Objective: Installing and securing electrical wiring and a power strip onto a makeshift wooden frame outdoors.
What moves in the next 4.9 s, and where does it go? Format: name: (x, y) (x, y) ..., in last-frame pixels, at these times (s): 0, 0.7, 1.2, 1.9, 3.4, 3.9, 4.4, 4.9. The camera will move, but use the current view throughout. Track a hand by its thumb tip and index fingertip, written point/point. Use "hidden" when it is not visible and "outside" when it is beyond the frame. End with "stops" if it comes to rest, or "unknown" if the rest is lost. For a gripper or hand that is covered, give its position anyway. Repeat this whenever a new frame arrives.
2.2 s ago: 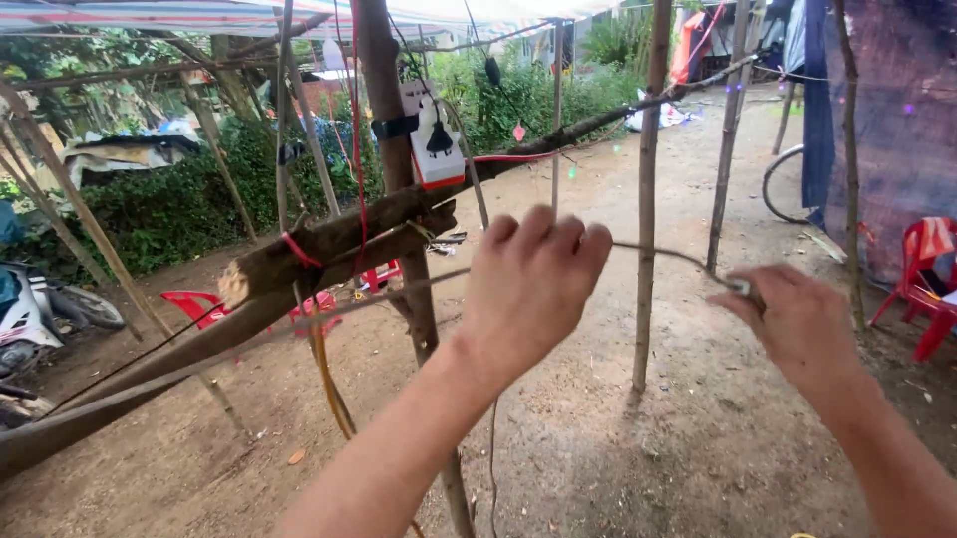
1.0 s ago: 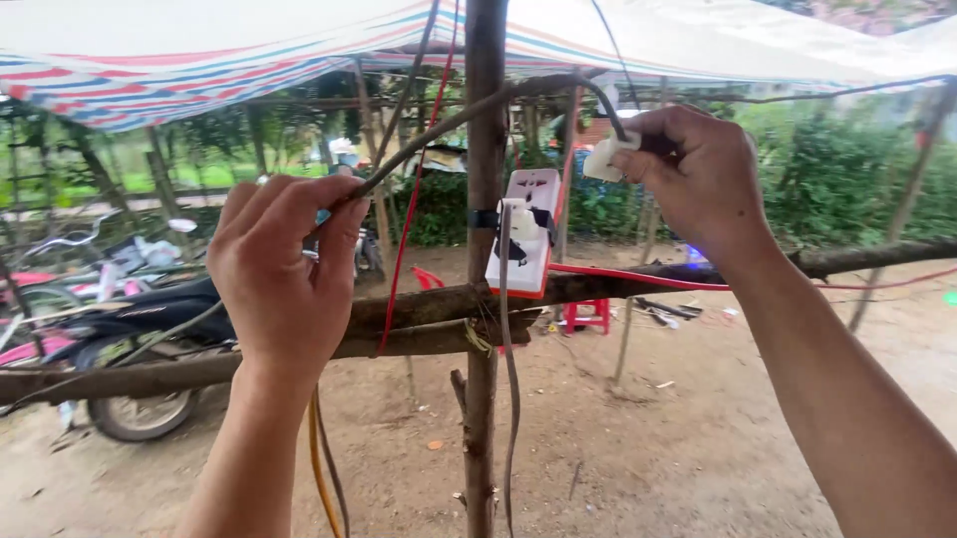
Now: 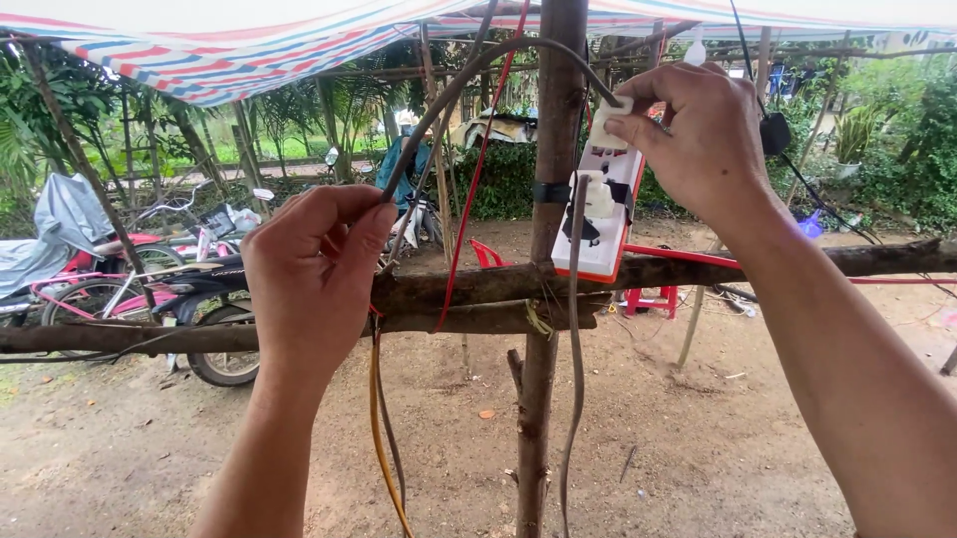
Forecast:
white plug with long grey cable: (610, 126) (604, 135) (603, 133) (600, 135) (602, 138) (618, 142) (613, 151) (612, 151)
left hand: (386, 209)/(387, 201) (387, 224)/(388, 218) (392, 242)/(393, 240) (389, 248)/(379, 225) (604, 280)/(510, 208) (596, 280)/(512, 208) (594, 281)/(509, 204) (573, 279)/(503, 200)
right hand: (607, 128)/(623, 97) (607, 139)/(616, 105) (609, 137)/(613, 101) (594, 139)/(608, 109) (593, 136)/(611, 111) (608, 145)/(627, 127) (607, 148)/(619, 138) (610, 159)/(627, 140)

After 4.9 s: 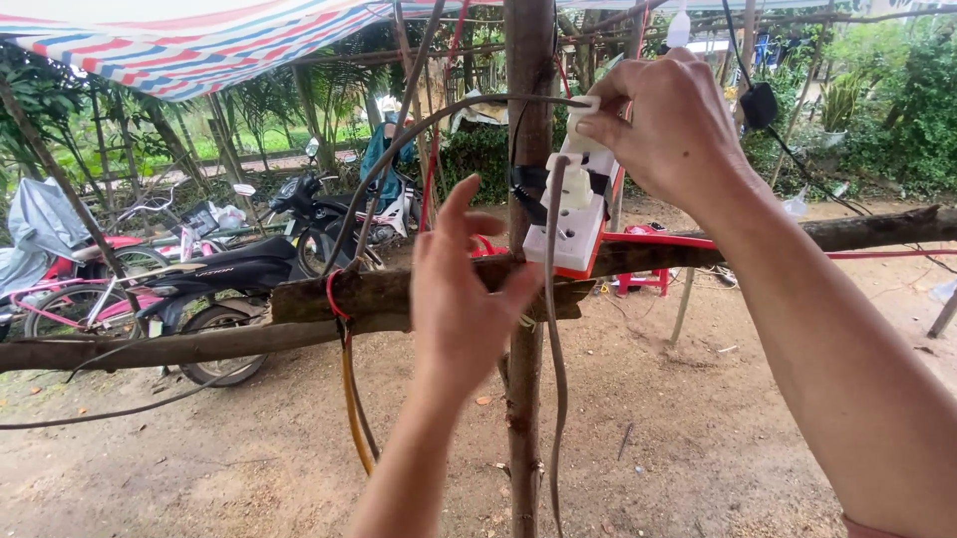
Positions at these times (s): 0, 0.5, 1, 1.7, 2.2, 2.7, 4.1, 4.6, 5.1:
black plug with thin black wire: (534, 209) (525, 210) (531, 214) (564, 231) hidden hidden hidden (562, 242) hidden
left hand: (547, 264)/(467, 182) (531, 191)/(526, 194) (539, 196)/(529, 206) (535, 230)/(541, 227) (570, 226)/(575, 207) (569, 222)/(558, 223) (552, 225)/(556, 212) (557, 217)/(560, 197) (556, 218)/(560, 202)
right hand: (583, 133)/(601, 112) (617, 141)/(630, 107) (686, 414)/(682, 380) (675, 481)/(663, 459) (648, 488)/(635, 466) (648, 479)/(636, 461) outside/(688, 531) outside/(662, 517) (678, 433)/(662, 405)

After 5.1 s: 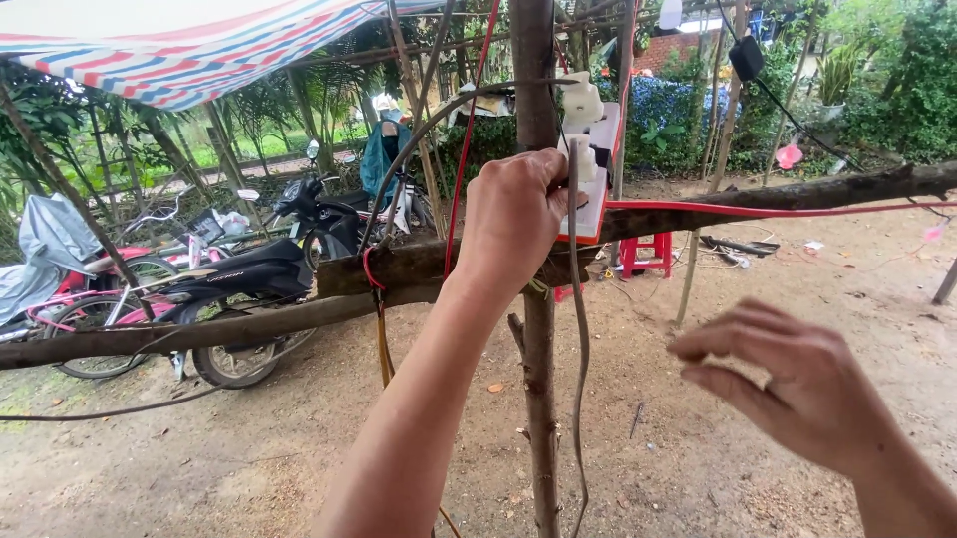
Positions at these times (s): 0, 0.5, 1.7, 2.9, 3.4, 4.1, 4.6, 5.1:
left hand: (571, 191)/(574, 177) (572, 186)/(569, 172) (594, 216)/(524, 190) (574, 211)/(508, 183) (587, 223)/(517, 189) (550, 275)/(502, 237) (552, 225)/(526, 201) (548, 165)/(555, 153)
right hand: (691, 375)/(675, 352) (590, 193)/(594, 168) (573, 180)/(591, 185) (561, 183)/(576, 184) (574, 181)/(587, 189) (848, 68)/(844, 51) (659, 151)/(662, 137) (549, 142)/(561, 129)

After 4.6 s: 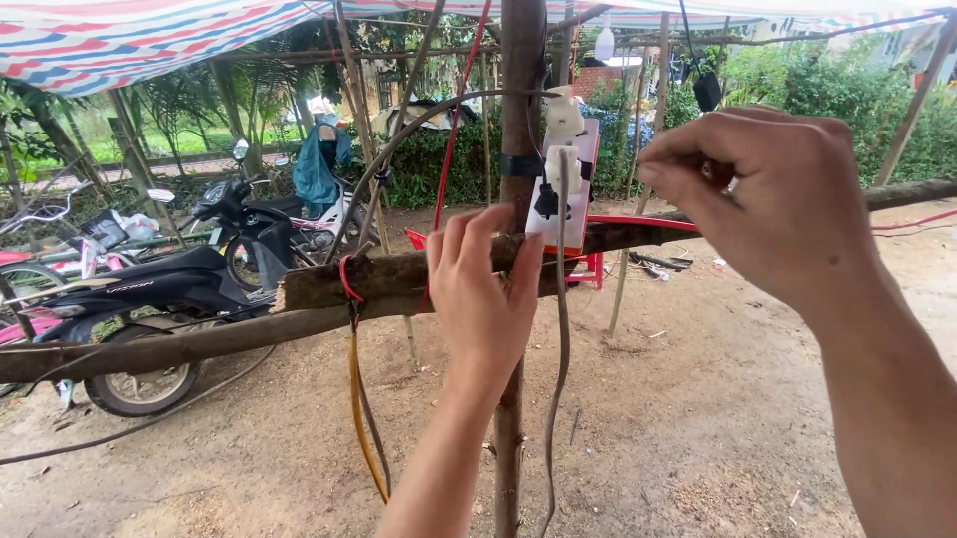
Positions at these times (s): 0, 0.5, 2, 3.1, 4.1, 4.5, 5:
black plug with thin black wire: (549, 202) (537, 196) (582, 154) (553, 202) (613, 141) (600, 76) (586, 160)
left hand: (537, 234)/(511, 210) (530, 175)/(535, 164) (559, 177)/(563, 157) (545, 174)/(556, 154) (545, 173)/(553, 160) (480, 106)/(498, 80) (504, 46)/(515, 70)
right hand: (646, 165)/(649, 153) (538, 152)/(550, 140) (592, 136)/(587, 126) (554, 199)/(554, 187) (619, 126)/(619, 118) (607, 61)/(615, 55) (579, 146)/(580, 136)

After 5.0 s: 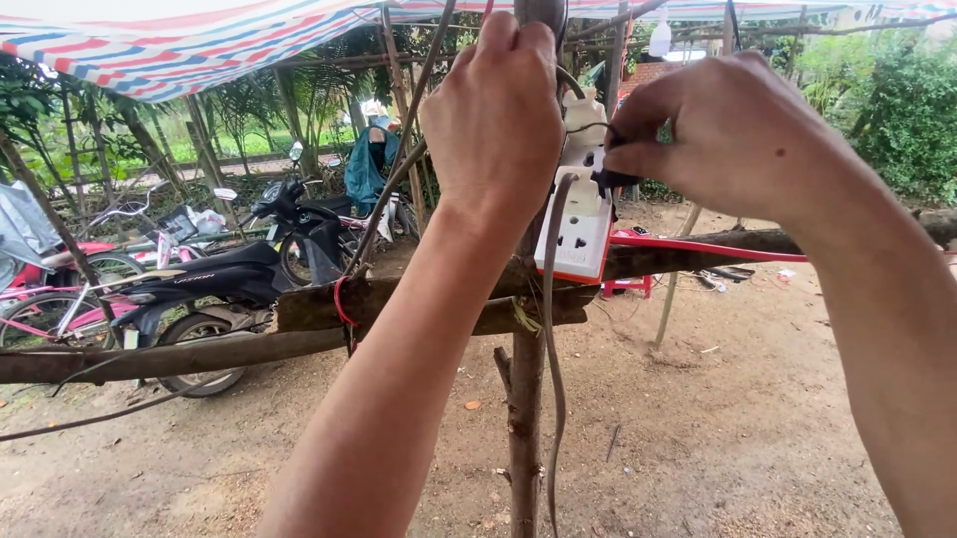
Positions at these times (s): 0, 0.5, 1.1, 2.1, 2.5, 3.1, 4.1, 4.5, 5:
white plug with long grey cable: (583, 121) (575, 116) (602, 111) (591, 124) hidden hidden (583, 96) (530, 102) (580, 101)
black plug with thin black wire: (615, 175) (652, 167) (665, 195) (653, 217) (651, 224) (656, 183) (603, 146) (585, 133) (590, 135)
left hand: (522, 48)/(534, 74) (502, 18)/(523, 55) (525, 17)/(557, 38) (571, 39)/(572, 65) (655, 31)/(646, 59) outside (580, 239)/(550, 206) (572, 227)/(539, 195) (581, 230)/(556, 201)
right hand: (606, 160)/(609, 148) (643, 158)/(649, 132) (654, 191)/(655, 183) (633, 220)/(630, 201) (634, 226)/(635, 214) (647, 176)/(648, 163) (589, 126)/(597, 109) (575, 130)/(589, 122) (613, 147)/(617, 119)

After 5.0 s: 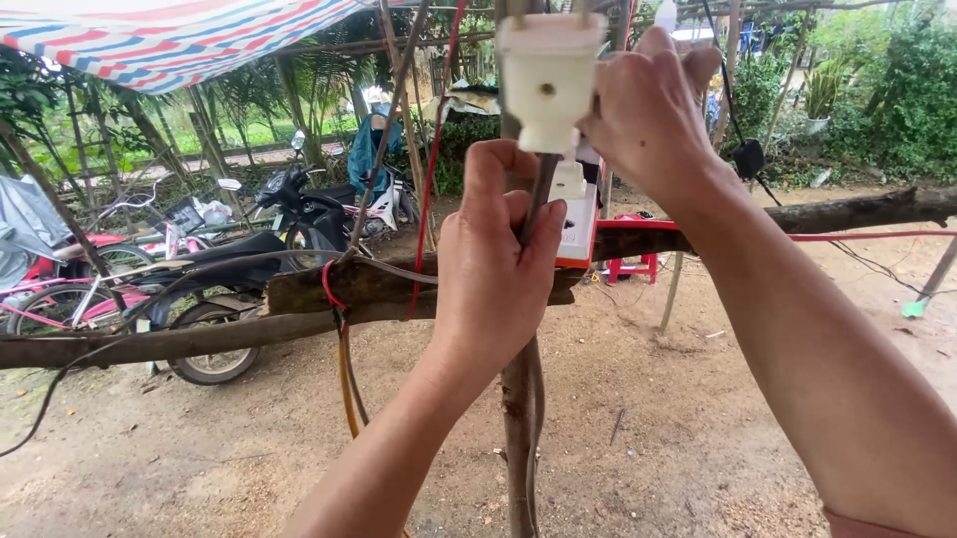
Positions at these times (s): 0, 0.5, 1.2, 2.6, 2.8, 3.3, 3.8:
white plug with long grey cable: (547, 81) (670, 145) (601, 199) (550, 197) (561, 181) (569, 173) (592, 193)
left hand: (554, 209)/(526, 180) (504, 245)/(526, 219) (570, 192)/(543, 185) (477, 193)/(481, 211) (486, 200)/(491, 202) (489, 194)/(500, 185) (559, 284)/(512, 270)
right hand: (598, 127)/(601, 99) (644, 198)/(641, 166) (587, 213)/(602, 182) (565, 211)/(577, 185) (582, 195)/(583, 172) (592, 188)/(595, 170) (584, 204)/(590, 185)

